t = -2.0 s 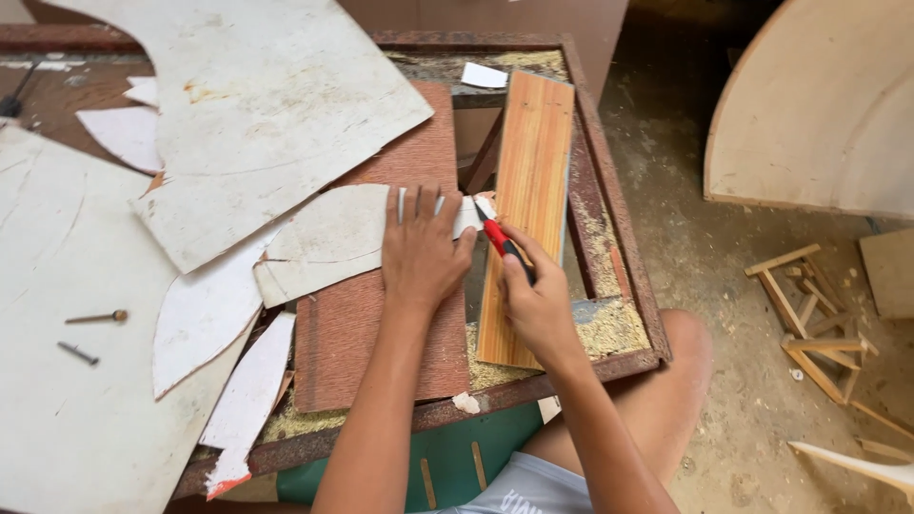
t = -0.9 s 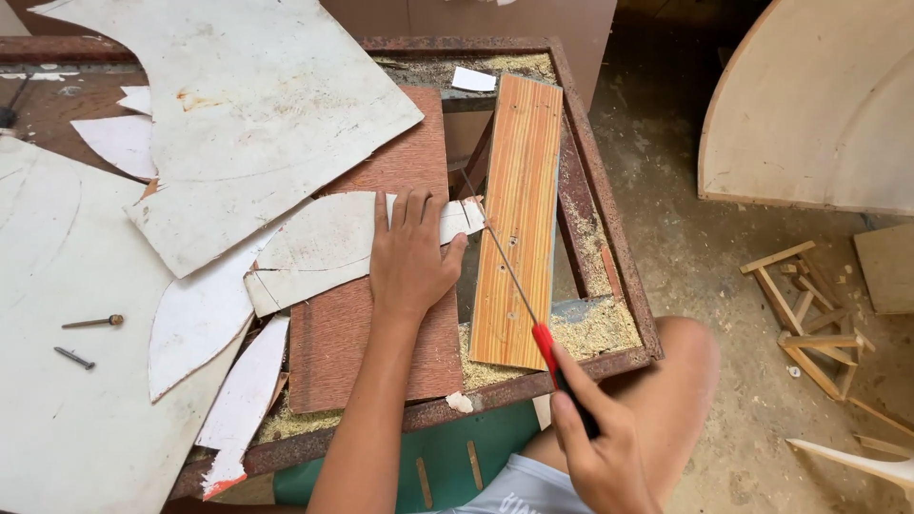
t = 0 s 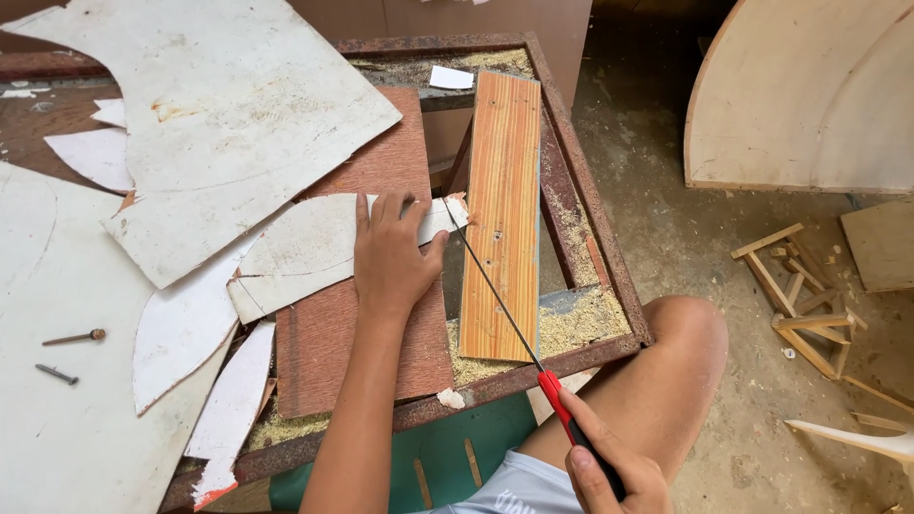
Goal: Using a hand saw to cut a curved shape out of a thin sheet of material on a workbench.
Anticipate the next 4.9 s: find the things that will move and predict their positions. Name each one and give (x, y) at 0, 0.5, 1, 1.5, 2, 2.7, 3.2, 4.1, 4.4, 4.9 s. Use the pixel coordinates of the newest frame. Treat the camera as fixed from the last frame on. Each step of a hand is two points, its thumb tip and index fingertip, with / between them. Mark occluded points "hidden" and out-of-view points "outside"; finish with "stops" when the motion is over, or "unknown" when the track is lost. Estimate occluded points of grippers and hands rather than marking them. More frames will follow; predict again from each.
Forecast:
hand saw with red and black handle: (544, 374) (510, 313) (478, 270) (479, 273) (510, 300) (463, 242) (466, 257) (454, 222) (478, 235) (486, 257)
right hand: (580, 451)/(567, 391) (540, 373)/(521, 320) (499, 323)/(489, 274) (504, 320)/(489, 277) (543, 352)/(515, 309) (490, 281)/(474, 248) (494, 298)/(476, 263) (480, 256)/(467, 227) (515, 279)/(496, 241) (520, 298)/(509, 259)

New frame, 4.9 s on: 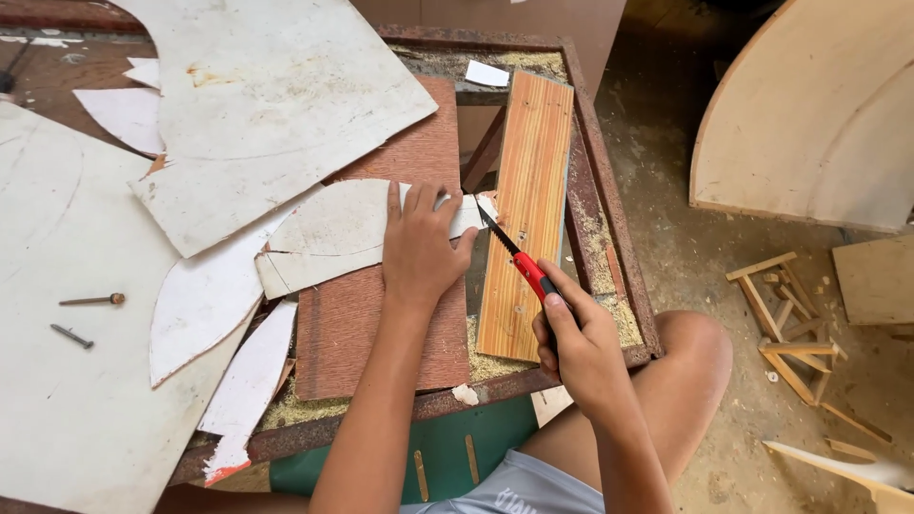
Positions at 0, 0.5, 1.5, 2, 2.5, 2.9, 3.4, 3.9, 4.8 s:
hand saw with red and black handle: (518, 256) (513, 270) (523, 264) (693, 275) (710, 269) (721, 270) (698, 270) (701, 273) (683, 273)
curved white plywood piece with pencil line: (361, 228) (361, 229) (361, 231) (342, 251) (360, 255) (337, 183) (208, 215) (444, 262) (495, 263)
left hand: (475, 233)/(459, 200) (475, 234)/(460, 198) (474, 231)/(457, 191) (461, 214)/(437, 183) (440, 233)/(483, 221) (330, 141)/(307, 57) (143, 275)/(47, 270) (522, 319)/(509, 269) (456, 236)/(430, 232)
right hand: (551, 300)/(540, 260) (541, 319)/(529, 272) (550, 315)/(537, 276) (705, 348)/(713, 298) (724, 344)/(727, 297) (735, 338)/(739, 294) (712, 335)/(717, 290) (713, 334)/(718, 293) (696, 335)/(703, 292)

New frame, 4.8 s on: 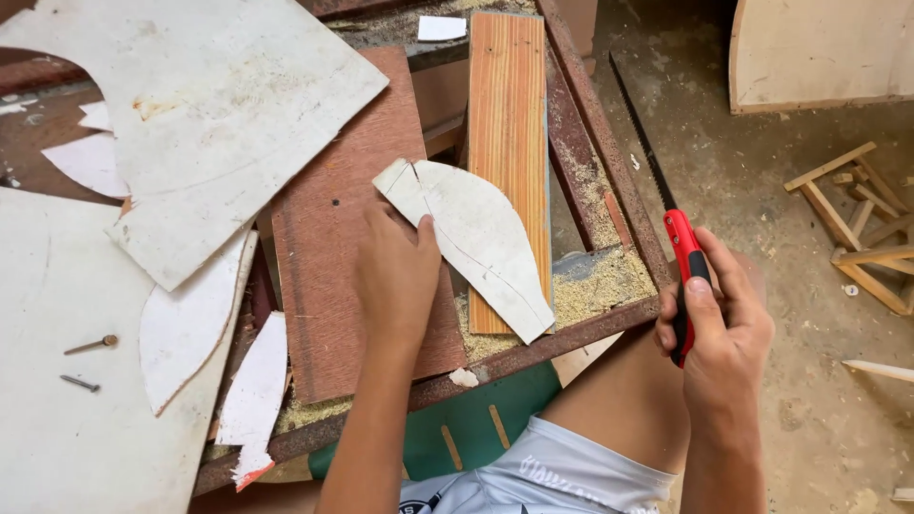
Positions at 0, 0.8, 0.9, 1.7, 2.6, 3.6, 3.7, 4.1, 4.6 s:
hand saw with red and black handle: (673, 213) (568, 158) (569, 156) (560, 198) (494, 312) (487, 315) (489, 317) (484, 296) (484, 305)
curved white plywood piece with pencil line: (471, 236) (479, 242) (480, 241) (489, 243) stops
left hand: (423, 216)/(398, 216) (459, 226)/(409, 171) (459, 227)/(407, 172) (472, 226)/(427, 168) (443, 218)/(420, 164) stops
right hand: (691, 282)/(699, 231) (541, 234)/(577, 196) (542, 234)/(575, 198) (562, 264)/(581, 238) (516, 381)/(518, 331) (507, 386)/(505, 329) (509, 392)/(507, 334) (503, 372)/(500, 317) (503, 376)/(503, 318)

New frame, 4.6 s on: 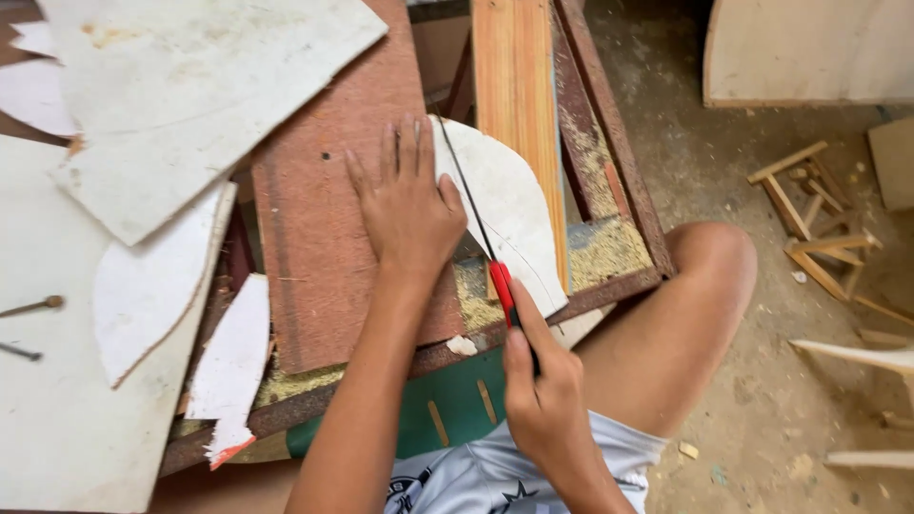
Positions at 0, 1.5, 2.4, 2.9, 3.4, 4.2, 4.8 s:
hand saw with red and black handle: (497, 264) (479, 227) (496, 214) (516, 239) (503, 223) (513, 261) (512, 248)
left hand: (449, 174)/(424, 113) (448, 174)/(426, 113) (505, 218)/(429, 123) (518, 250)/(429, 121) stops
right hand: (516, 338)/(516, 279) (497, 304)/(491, 245) (522, 285)/(513, 231) (547, 309)/(533, 253) (530, 297)/(515, 237) (541, 327)/(531, 266) (540, 313)/(528, 254)

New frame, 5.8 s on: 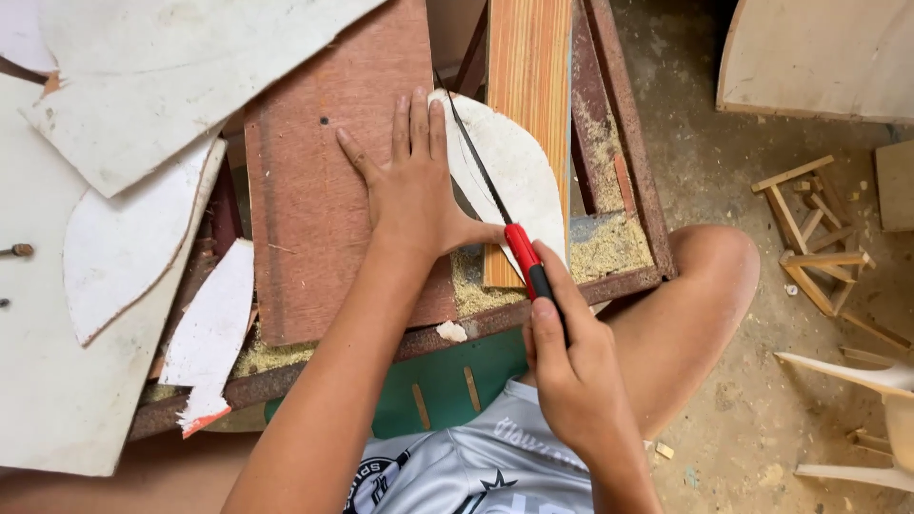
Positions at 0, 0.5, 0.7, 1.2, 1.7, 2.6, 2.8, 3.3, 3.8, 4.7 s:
hand saw with red and black handle: (511, 227) (508, 229) (527, 258) (536, 246) (537, 255) (523, 240) (474, 157) (539, 233) (475, 149) (506, 201)
left hand: (517, 239)/(432, 103) (518, 241)/(433, 103) (518, 242)/(434, 102) (520, 241)/(433, 102) (519, 240)/(434, 104) (520, 238)/(431, 101) (504, 221)/(431, 108) (519, 238)/(434, 108) (499, 230)/(434, 113) (522, 241)/(439, 107)
right hand: (539, 305)/(528, 245) (539, 299)/(527, 241) (565, 342)/(556, 273) (572, 320)/(555, 252) (576, 328)/(560, 264) (555, 308)/(547, 247) (498, 211)/(490, 165) (588, 307)/(564, 247) (500, 196)/(491, 154) (536, 259)/(523, 208)

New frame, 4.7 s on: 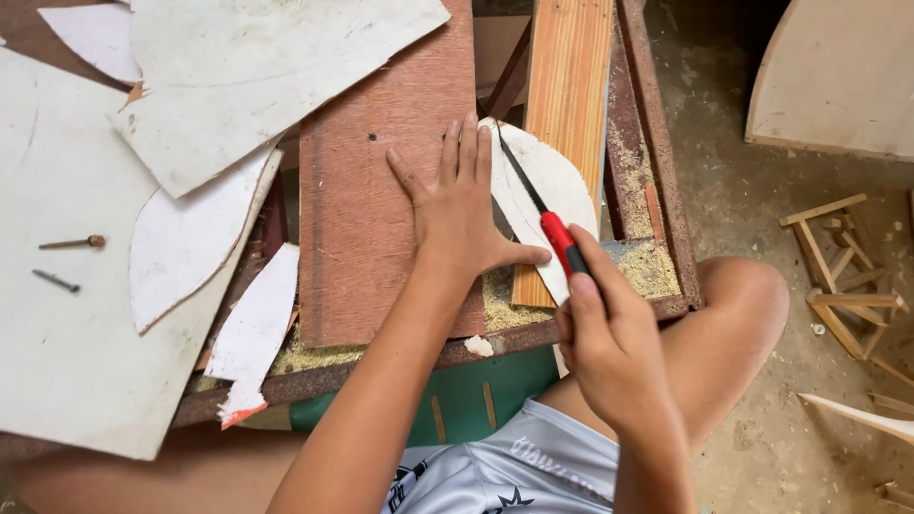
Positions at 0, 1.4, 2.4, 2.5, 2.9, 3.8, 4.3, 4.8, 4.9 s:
hand saw with red and black handle: (547, 216) (760, 219) (612, 313) (598, 321) (582, 307) (566, 279) (553, 244) (559, 248) (562, 247)
curved white plywood piece with pencil line: (544, 197) (562, 201) (558, 209) (557, 204) stops
left hand: (555, 256)/(483, 123) (557, 238)/(483, 100) (562, 251)/(482, 110) (559, 260)/(482, 109) (553, 263)/(478, 117) stops
right hand: (575, 274)/(563, 224) (800, 312)/(795, 250) unknown

